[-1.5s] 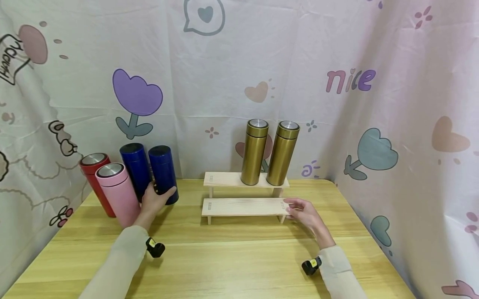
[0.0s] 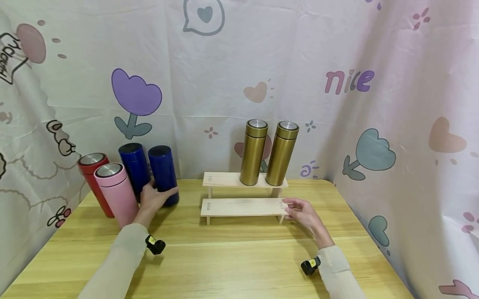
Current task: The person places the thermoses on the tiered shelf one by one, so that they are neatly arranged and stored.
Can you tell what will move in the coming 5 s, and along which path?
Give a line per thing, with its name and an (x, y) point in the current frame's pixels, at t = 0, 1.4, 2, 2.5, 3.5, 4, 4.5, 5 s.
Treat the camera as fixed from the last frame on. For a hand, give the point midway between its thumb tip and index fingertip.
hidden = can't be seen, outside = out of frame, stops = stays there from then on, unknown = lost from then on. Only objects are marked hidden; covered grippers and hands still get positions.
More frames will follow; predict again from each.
blue thermos: (164, 175) (173, 169) (177, 156) (186, 150) (207, 151) (214, 149) (219, 151) (223, 152)
left hand: (160, 184) (168, 178) (176, 167) (187, 162) (205, 162) (212, 160) (216, 161) (219, 162)

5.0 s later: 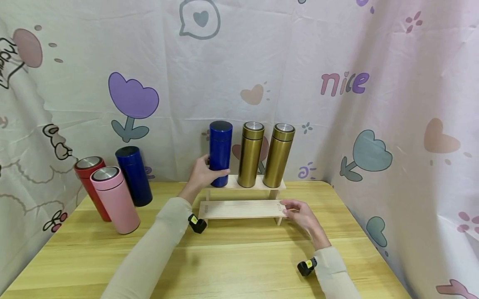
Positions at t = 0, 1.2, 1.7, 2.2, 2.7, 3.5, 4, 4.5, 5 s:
left hand: (216, 164) (215, 163) (202, 170) (185, 187) (169, 198) (137, 201) (104, 201) (94, 204) (102, 203)

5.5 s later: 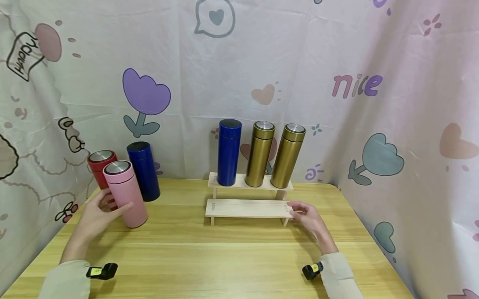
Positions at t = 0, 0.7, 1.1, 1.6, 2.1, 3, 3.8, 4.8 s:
pink thermos: (127, 194) (127, 196) (128, 196) (134, 194) (140, 191) (161, 193) (195, 186) (239, 188)
left hand: (116, 196) (118, 197) (119, 197) (124, 195) (131, 192) (153, 193) (187, 187) (232, 191)

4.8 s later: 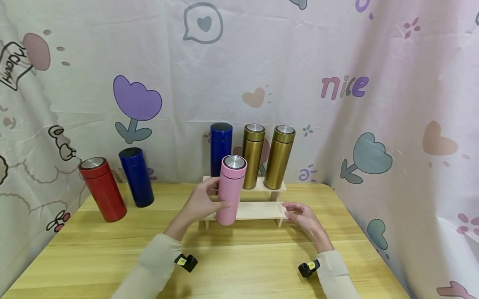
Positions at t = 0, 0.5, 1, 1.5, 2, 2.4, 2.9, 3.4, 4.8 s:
pink thermos: (230, 190) (250, 185) (266, 183) (274, 183) (281, 186) stops
left hand: (224, 193) (245, 186) (261, 183) (271, 182) (277, 186) (275, 186) (274, 186) (274, 186) (236, 193)

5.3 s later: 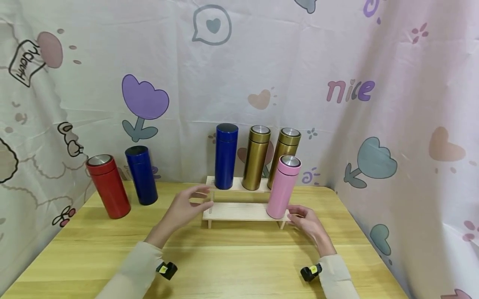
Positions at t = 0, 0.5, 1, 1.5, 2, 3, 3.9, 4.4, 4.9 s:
left hand: (206, 197) (173, 196) (146, 200) (126, 200) (109, 204) (93, 197) (100, 196) (102, 194) (104, 193)

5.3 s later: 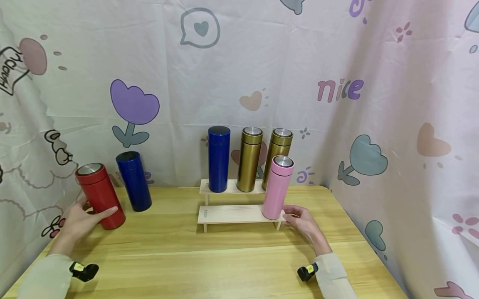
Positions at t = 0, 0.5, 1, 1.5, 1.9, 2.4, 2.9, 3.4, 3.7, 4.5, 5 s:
red thermos: (101, 196) (105, 197) (118, 201) (131, 200) (143, 198) (155, 197) (173, 196) (192, 196) (204, 195) (223, 195) (231, 193)
left hand: (97, 203) (98, 204) (113, 208) (126, 208) (137, 205) (149, 205) (169, 206) (189, 205) (201, 204) (218, 203) (227, 201)

